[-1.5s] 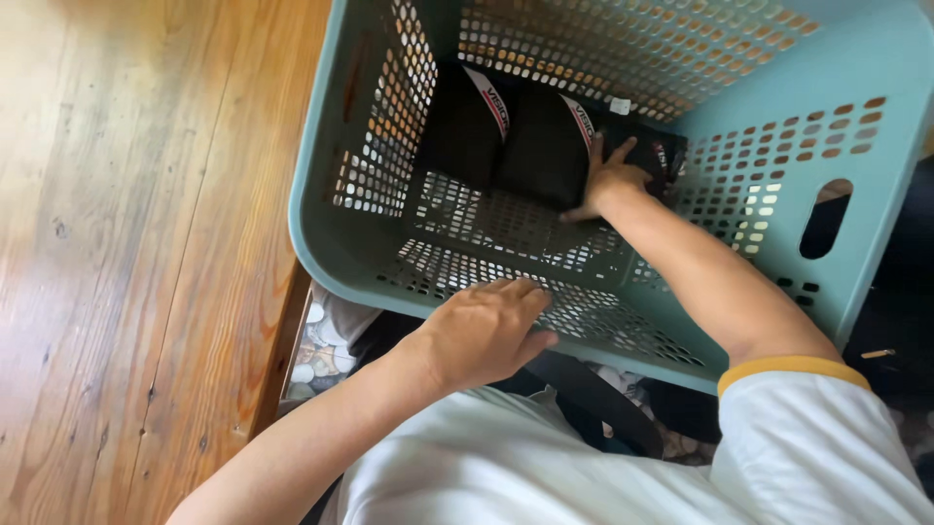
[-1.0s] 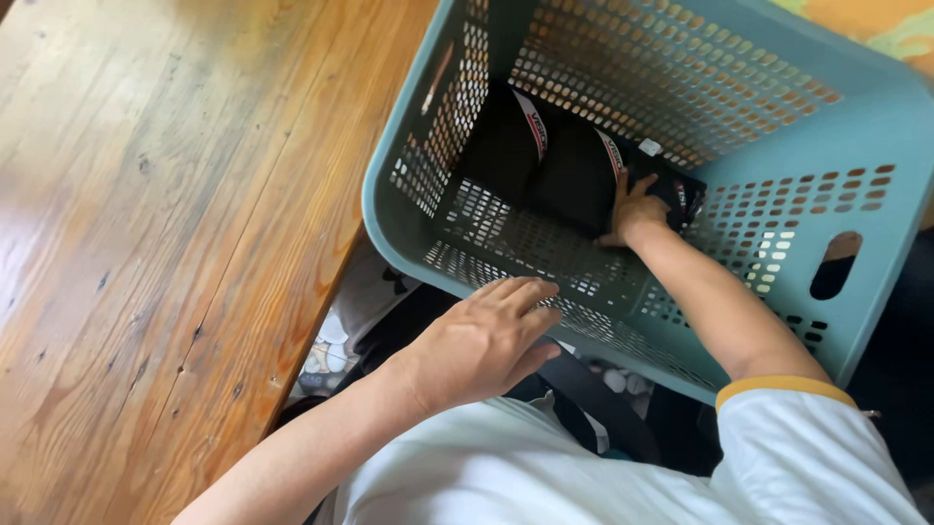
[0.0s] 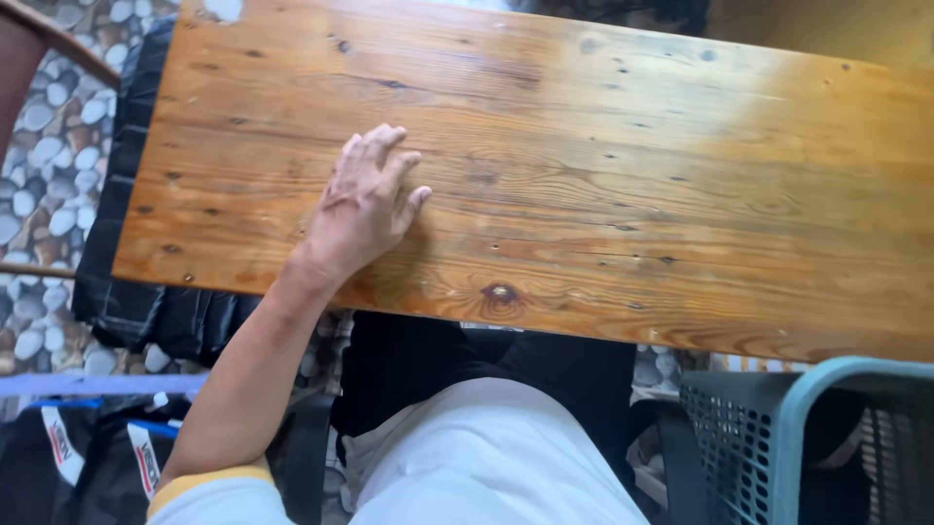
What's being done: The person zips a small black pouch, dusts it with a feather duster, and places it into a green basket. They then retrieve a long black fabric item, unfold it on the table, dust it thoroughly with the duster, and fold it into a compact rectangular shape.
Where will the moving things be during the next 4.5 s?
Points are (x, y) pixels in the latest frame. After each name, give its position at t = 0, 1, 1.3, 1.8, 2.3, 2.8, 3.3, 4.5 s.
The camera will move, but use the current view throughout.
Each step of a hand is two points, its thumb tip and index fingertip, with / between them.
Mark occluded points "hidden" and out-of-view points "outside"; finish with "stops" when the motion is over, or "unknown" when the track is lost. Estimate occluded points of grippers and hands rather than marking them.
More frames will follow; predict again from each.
long black fabric cover: (128, 160) (128, 160) (128, 160) (90, 255) (57, 238) outside outside (517, 24)
left hand: (428, 192)/(417, 162) (65, 275)/(78, 264) (136, 284)/(174, 278) (135, 302)/(175, 292) (89, 318)/(115, 306) outside outside (399, 59)/(417, 65)
right hand: (852, 254)/(870, 250) (285, 203)/(276, 185) (268, 195)/(241, 177) (281, 190)/(253, 173) (277, 184)/(253, 164) (275, 182)/(256, 161) (221, 185)/(227, 171) outside

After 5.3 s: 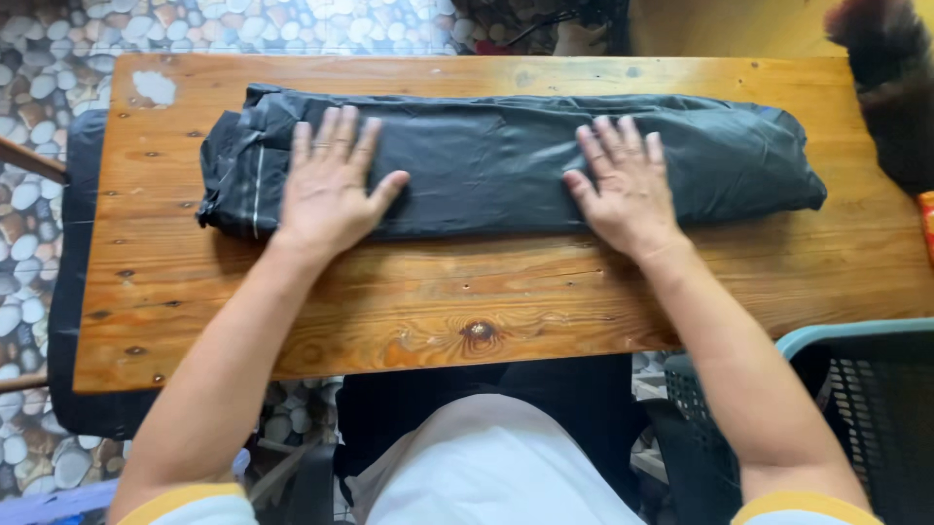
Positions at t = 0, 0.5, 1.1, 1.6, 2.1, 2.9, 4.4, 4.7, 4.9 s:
long black fabric cover: (504, 163) (521, 142) (536, 142) (533, 149) (521, 156) (548, 140) (534, 155) (572, 155) (568, 169)
feather duster with orange handle: (897, 109) (897, 109) (897, 109) (909, 120) (761, 112) (377, 260) (843, 186) outside outside
left hand: (409, 180)/(378, 130) (356, 127)/(328, 64) (333, 84)/(318, 69) (314, 104)/(302, 97) (317, 103)/(306, 97) (263, 60)/(291, 84) (342, 89)/(324, 75) (328, 208)/(334, 193) (337, 300)/(355, 286)
right hand: (566, 176)/(580, 132) (719, 130)/(735, 76) (769, 120)/(788, 89) (895, 188)/outside (752, 241)/(777, 220) (489, 369)/(469, 315) (763, 307)/(753, 276) (822, 327)/(831, 296) (850, 342)/(858, 325)

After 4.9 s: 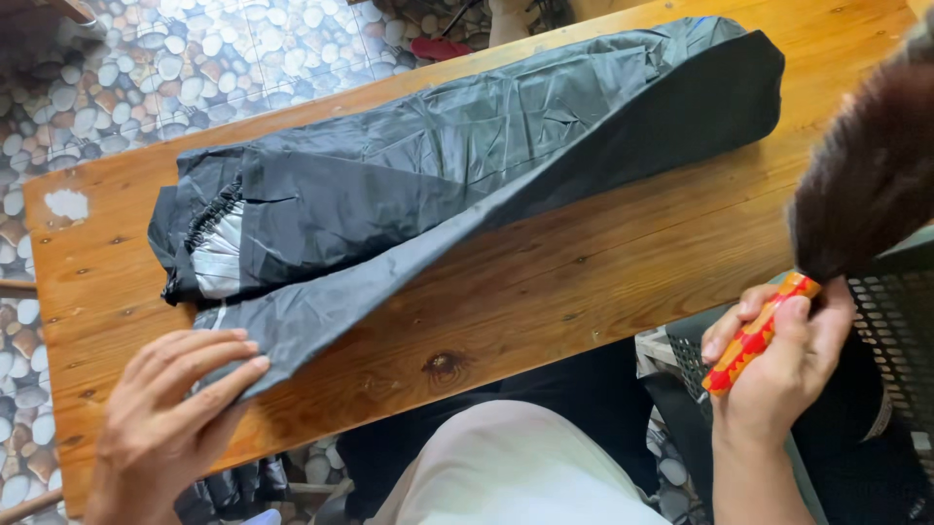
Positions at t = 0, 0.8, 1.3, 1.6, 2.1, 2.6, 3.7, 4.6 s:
long black fabric cover: (467, 182) (443, 226) (457, 211) (441, 220) (449, 211) (449, 210) (450, 208) (459, 198)
feather duster with orange handle: (868, 182) (542, 298) (685, 215) (530, 233) (564, 218) (686, 194) (629, 210) (629, 194)
left hand: (252, 383)/(267, 364) (457, 360)/(423, 248) (457, 348)/(464, 325) (458, 372)/(427, 334) (305, 339)/(253, 307) (294, 316)/(247, 279) (292, 312)/(236, 265) (328, 172)/(323, 142)
right hand: (794, 298)/(803, 274) (661, 436)/(634, 359) (667, 350)/(697, 290) (588, 362)/(588, 301) (580, 350)/(593, 289) (663, 317)/(687, 269) (608, 342)/(605, 331) (634, 314)/(618, 307)

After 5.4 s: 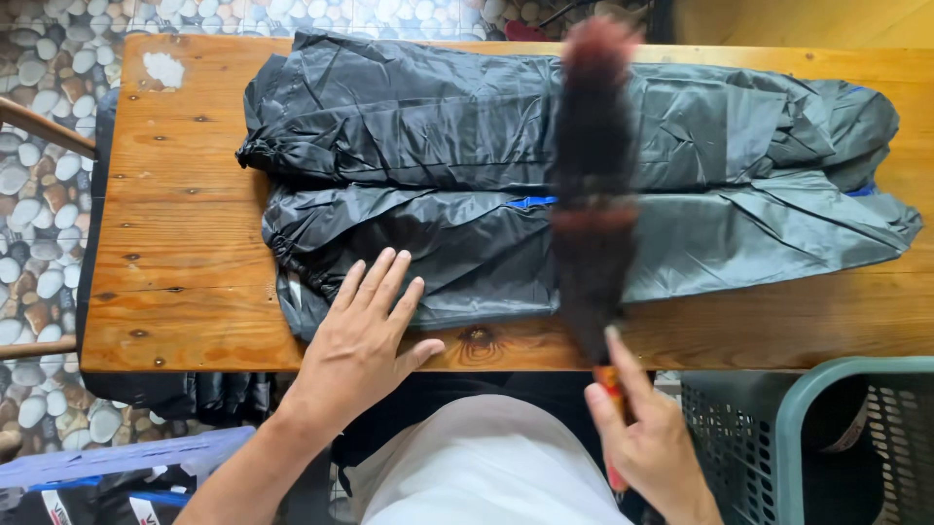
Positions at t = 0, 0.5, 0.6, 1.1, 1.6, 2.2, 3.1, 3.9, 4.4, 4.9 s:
feather duster with orange handle: (594, 241) (427, 309) (469, 284) (448, 309) (723, 231) (769, 240) (712, 222) (670, 225) (436, 297) (427, 230)
left hand: (443, 342)/(418, 278) (394, 306)/(377, 310) (408, 298)/(394, 268) (407, 296)/(383, 299) (454, 189)/(440, 165) (536, 117)/(525, 79) (492, 321)/(487, 258) (482, 313)/(471, 267) (449, 328)/(437, 306) (466, 311)/(464, 265)
right hand: (593, 398)/(610, 336) (529, 434)/(518, 375) (557, 417)/(552, 358) (553, 429)/(534, 372) (705, 349)/(690, 315) (706, 345)/(685, 346) (646, 369)/(659, 320) (683, 344)/(687, 309) (554, 402)/(533, 345) (531, 370)/(512, 313)

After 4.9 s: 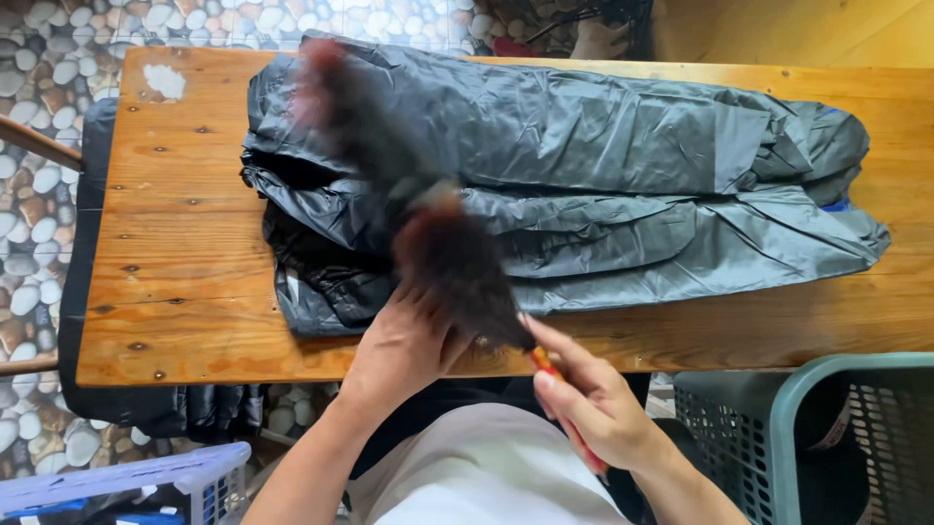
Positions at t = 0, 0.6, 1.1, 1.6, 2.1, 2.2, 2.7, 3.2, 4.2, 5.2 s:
feather duster with orange handle: (438, 245) (812, 246) (585, 235) (672, 245) (653, 244) (623, 245) (692, 264) (589, 259) (817, 284) (826, 234)
left hand: (475, 324)/(474, 279) (494, 332)/(479, 279) (467, 202)/(456, 188) (480, 196)/(512, 130) (492, 145)/(515, 118) (499, 137)/(511, 116) (512, 61)/(498, 46) (518, 70)/(506, 64) (514, 147)/(503, 123) (391, 192)/(365, 161)
right hand: (542, 380)/(521, 325) (724, 328)/(718, 320) (620, 374)/(619, 328) (656, 370)/(654, 328) (643, 386)/(640, 339) (636, 400)/(630, 349) (732, 386)/(714, 348) (588, 404)/(578, 358) (728, 392)/(709, 384) (739, 327)/(731, 315)

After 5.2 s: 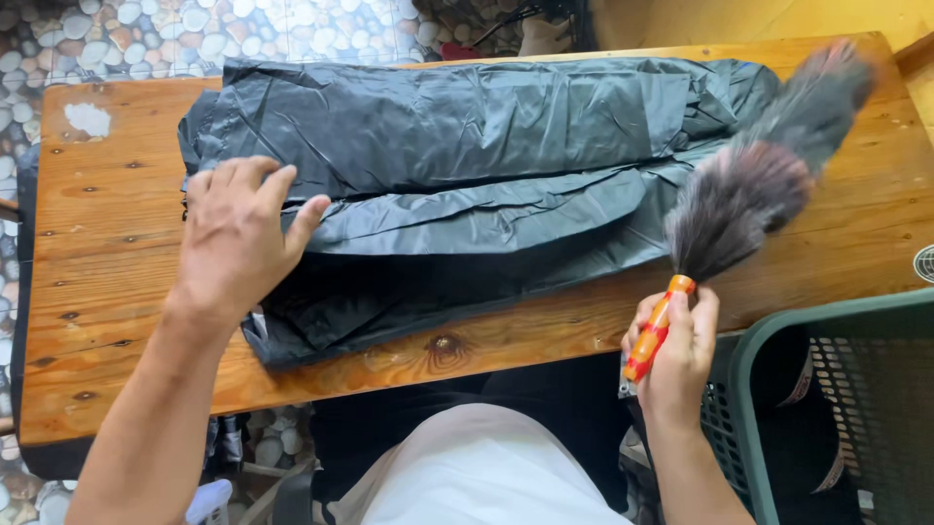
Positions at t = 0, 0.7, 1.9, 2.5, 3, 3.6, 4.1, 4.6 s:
long black fabric cover: (474, 193) (489, 189) (480, 180) (499, 182) (485, 185) (491, 187) (481, 191) (493, 193)
feather duster with orange handle: (744, 197) (747, 169) (790, 169) (383, 291) (639, 184) (765, 164) (542, 192) (597, 181)
left hand: (326, 203)/(296, 175) (450, 91)/(444, 55) (468, 263)/(477, 247) (460, 291)/(465, 267) (474, 276)/(477, 235) (424, 130)/(423, 88) (434, 204)/(418, 145) (298, 180)/(269, 133)
right hand: (677, 295)/(672, 285) (675, 285)/(676, 267) (736, 342)/(739, 295) (552, 401)/(510, 348) (650, 320)/(641, 281) (715, 324)/(726, 273) (581, 349)/(577, 290) (570, 333)/(575, 289)

